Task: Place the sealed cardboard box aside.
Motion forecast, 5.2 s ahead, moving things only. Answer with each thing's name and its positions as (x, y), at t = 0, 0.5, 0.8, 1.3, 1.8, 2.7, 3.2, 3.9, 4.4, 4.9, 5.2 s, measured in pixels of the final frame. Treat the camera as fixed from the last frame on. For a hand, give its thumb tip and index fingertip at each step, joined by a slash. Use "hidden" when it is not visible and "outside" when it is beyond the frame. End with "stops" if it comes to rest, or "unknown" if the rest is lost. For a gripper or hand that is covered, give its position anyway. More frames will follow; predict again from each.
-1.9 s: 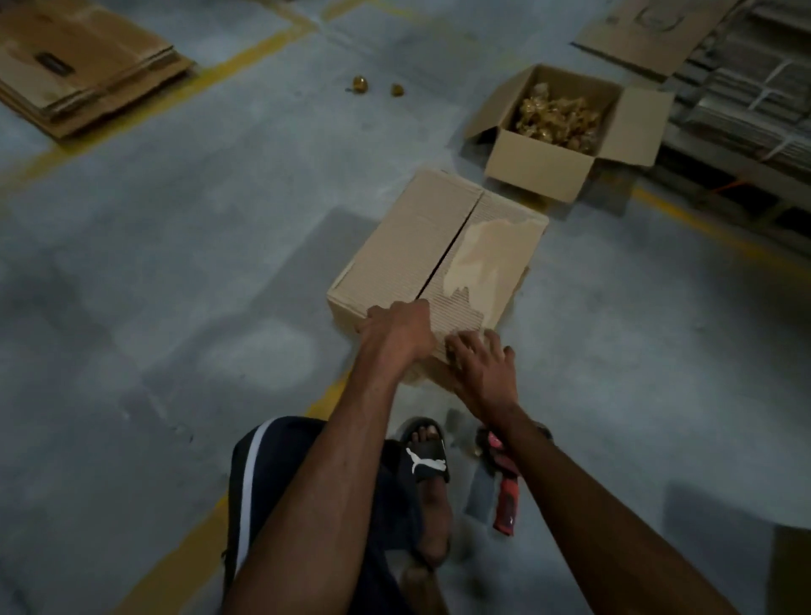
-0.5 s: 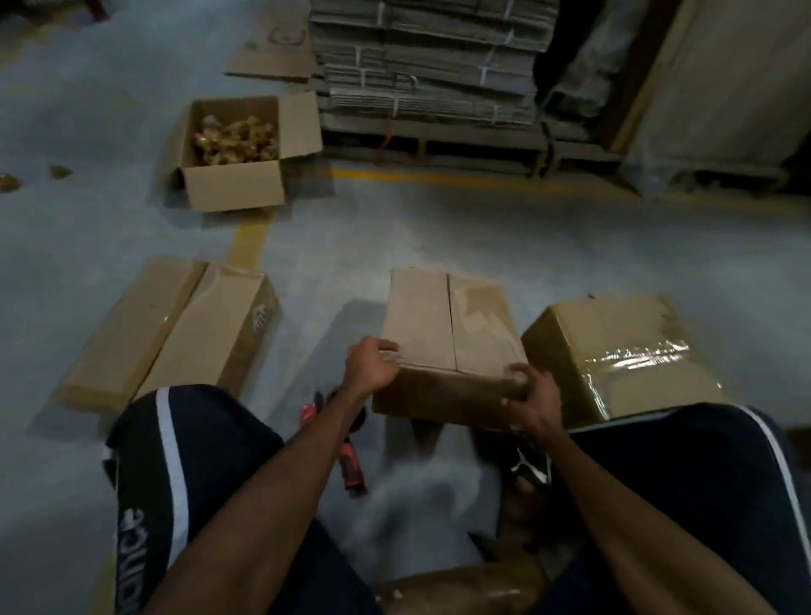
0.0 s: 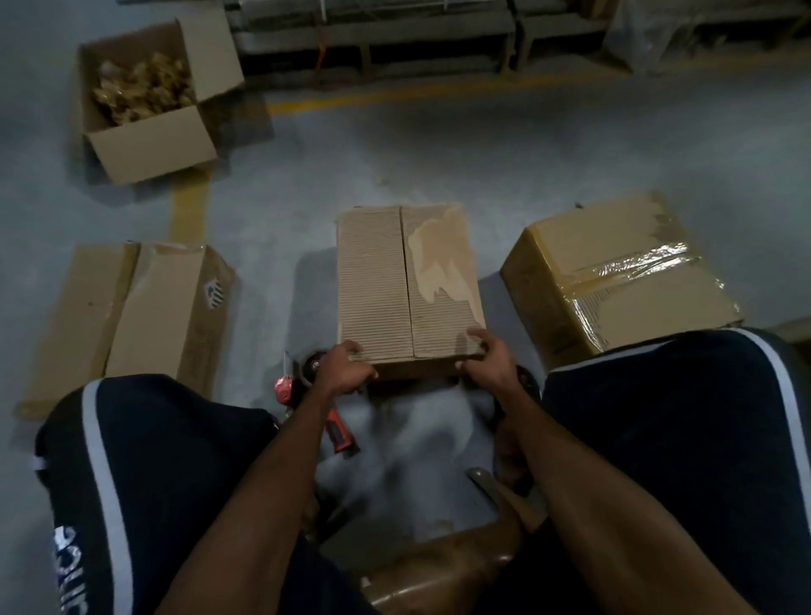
cardboard box with torn corrugated top: (408, 288) (408, 292) (409, 292) (410, 289) (409, 293) (404, 337) (402, 308) stops
red and black tape dispenser with brown tape: (312, 391) (312, 391) (312, 391) (310, 386) (306, 380) (280, 203) (357, 184) (352, 204) (363, 208) (368, 207) (369, 194)
left hand: (371, 378)/(363, 356) (384, 387)/(365, 361) (371, 393)/(355, 368) (344, 410)/(315, 414) (334, 398)/(328, 407) (320, 263)/(315, 264) (385, 225)/(368, 235) (383, 204)/(369, 222) (392, 212)/(376, 228) (398, 211)/(380, 228) (398, 203)/(381, 218)
right hand: (458, 372)/(468, 339) (449, 384)/(470, 347) (449, 387)/(472, 348) (451, 375)/(480, 353) (449, 364)/(478, 361) (417, 309)/(428, 281) (405, 208)/(416, 208) (404, 189)/(408, 159) (401, 199)/(421, 193) (441, 184)/(440, 187) (445, 182)/(447, 188)

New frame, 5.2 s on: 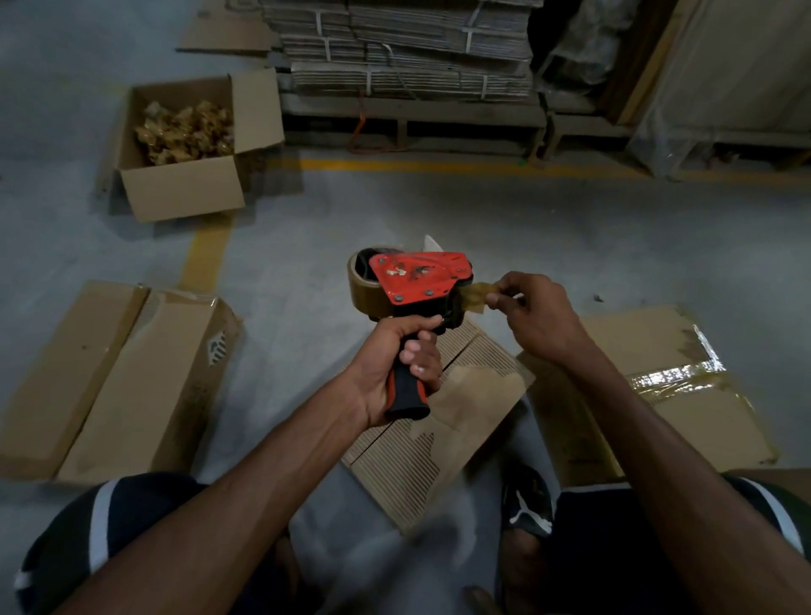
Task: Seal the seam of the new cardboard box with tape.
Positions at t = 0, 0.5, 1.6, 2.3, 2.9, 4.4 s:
red and black tape dispenser with brown tape: (409, 302) (382, 303) (390, 300) (425, 276) (439, 288) (445, 329)
left hand: (442, 322)/(422, 336) (421, 318)/(402, 332) (426, 316)/(406, 329) (430, 338)/(416, 345) (434, 351)/(424, 354) (430, 386)/(419, 389)
right hand: (488, 294)/(490, 303) (461, 315)/(464, 322) (452, 327)/(467, 324) (475, 303)/(455, 341) (475, 334)/(467, 338) (508, 324)/(493, 326)

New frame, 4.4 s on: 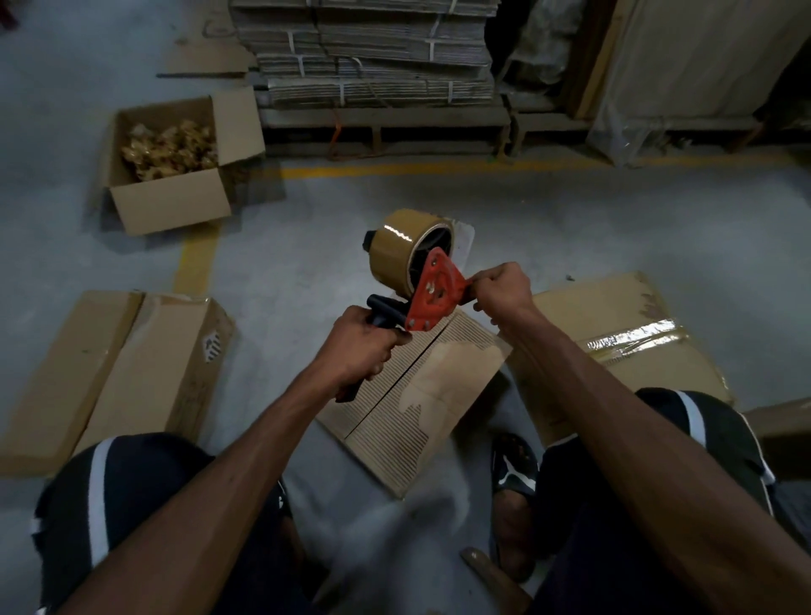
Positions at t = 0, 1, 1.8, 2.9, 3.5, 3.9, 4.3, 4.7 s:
cardboard box with torn corrugated top: (411, 387) (411, 387) (411, 387) (392, 404) (386, 422) (383, 417) (386, 403) (386, 403)
red and black tape dispenser with brown tape: (411, 279) (421, 329) (424, 332) (411, 373) (404, 386) (404, 386) (409, 379) (413, 377)
left hand: (405, 338)/(395, 339) (407, 373)/(401, 374) (411, 371)/(409, 369) (363, 421)/(343, 387) (327, 458)/(326, 406) (327, 475)/(330, 450) (364, 421)/(357, 393) (398, 403)/(387, 402)
right hand: (474, 287)/(460, 289) (474, 293)/(480, 296) (468, 301)/(472, 303) (459, 363)/(471, 377) (454, 411)/(462, 412) (462, 438)/(470, 420) (454, 394)/(467, 362) (452, 393)/(466, 371)

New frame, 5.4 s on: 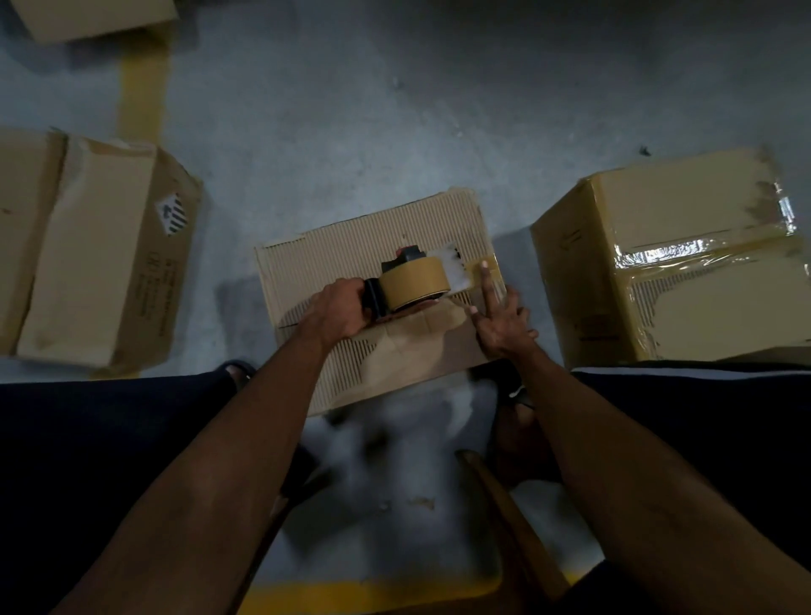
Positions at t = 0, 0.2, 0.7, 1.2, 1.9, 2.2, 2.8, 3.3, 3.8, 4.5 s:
red and black tape dispenser with brown tape: (405, 287) (387, 291) (337, 307) (301, 309) (277, 321) (279, 332) (275, 317) stops
left hand: (373, 312)/(360, 307) (352, 316)/(340, 309) (299, 327)/(285, 319) (263, 330)/(250, 325) (233, 340)/(224, 332) (224, 347)/(231, 330) (237, 342)/(228, 332) (247, 335)/(237, 329) stops
right hand: (468, 306)/(484, 267) (466, 306)/(483, 267) (468, 304)/(484, 266) (467, 304)/(481, 267) (464, 303)/(488, 263) (463, 304)/(496, 268) (470, 305)/(497, 271) (406, 328)/(431, 292) (419, 309)/(423, 295) (405, 305)/(397, 288)

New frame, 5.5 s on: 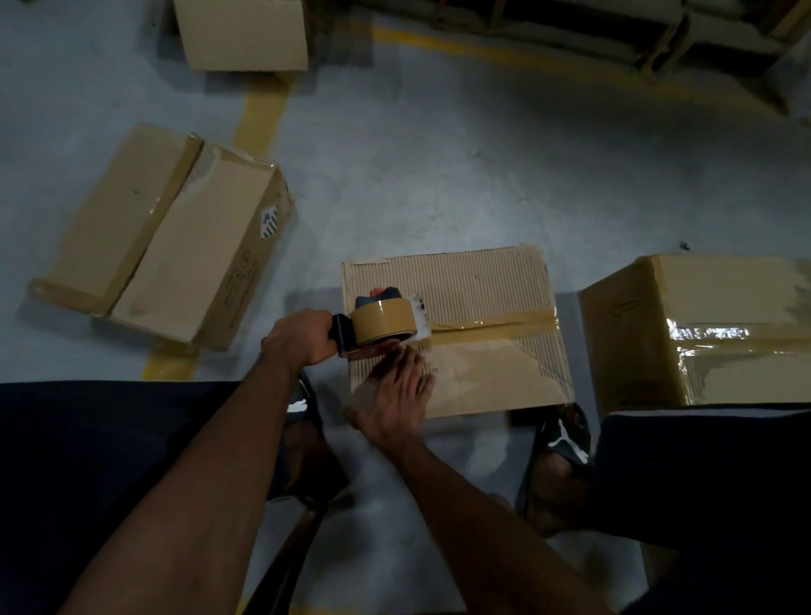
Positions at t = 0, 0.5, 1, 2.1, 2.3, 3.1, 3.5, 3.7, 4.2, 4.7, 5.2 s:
cardboard box with torn corrugated top: (455, 332) (472, 283) (475, 281) (462, 284) (462, 284) (462, 284) (462, 284) (462, 284) (462, 284) (462, 284) (466, 278)
red and black tape dispenser with brown tape: (374, 323) (421, 322) (401, 336) (391, 358) (393, 358) (391, 362) (393, 362) (395, 362) (396, 365) (392, 366) (333, 343)
left hand: (336, 342)/(325, 332) (393, 368)/(390, 362) (378, 387)/(370, 379) (367, 395)/(353, 387) (369, 389)/(354, 385) (368, 393)/(357, 379) (367, 394)/(357, 380) (368, 392)/(358, 380) (368, 389)/(361, 380) (363, 393)/(356, 384) (337, 364)/(324, 372)
right hand: (340, 404)/(405, 349) (446, 393)/(467, 317) (438, 383)/(455, 320) (403, 354)/(413, 338) (389, 368)/(421, 321) (373, 396)/(426, 347) (371, 398)/(425, 352) (376, 395)/(428, 353) (382, 397)/(430, 356) (366, 405)/(426, 360) (444, 399)/(446, 361)

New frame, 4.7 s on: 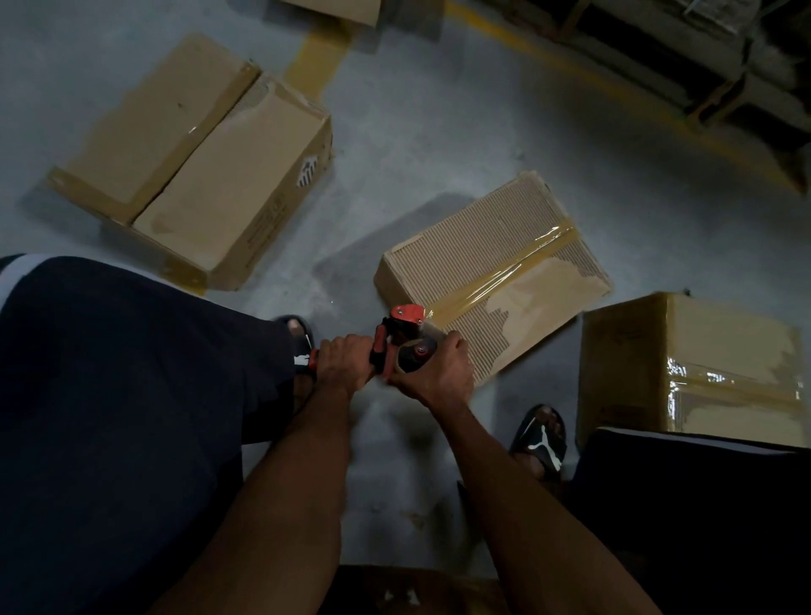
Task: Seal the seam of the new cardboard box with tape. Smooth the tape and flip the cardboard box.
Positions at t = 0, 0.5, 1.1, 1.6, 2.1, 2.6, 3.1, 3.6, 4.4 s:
cardboard box with torn corrugated top: (490, 276) (492, 274) (486, 280) (489, 311) stops
red and black tape dispenser with brown tape: (402, 341) (348, 306) (317, 292) (318, 307) stops
left hand: (373, 360)/(366, 350) (353, 327)/(336, 332) (352, 330)/(314, 320) (400, 303)/(393, 303) (412, 291)/(391, 296) (421, 297)/(385, 286) (432, 313)/(389, 287) (429, 306)/(389, 286) (426, 293)/(388, 288)
right hand: (379, 371)/(442, 342) (449, 382)/(458, 347) (425, 379)/(460, 344) (389, 362)/(423, 347) (434, 323)/(434, 309) (441, 320)/(442, 311) (458, 324)/(460, 314) (453, 324)/(453, 314) (451, 309)/(451, 303)

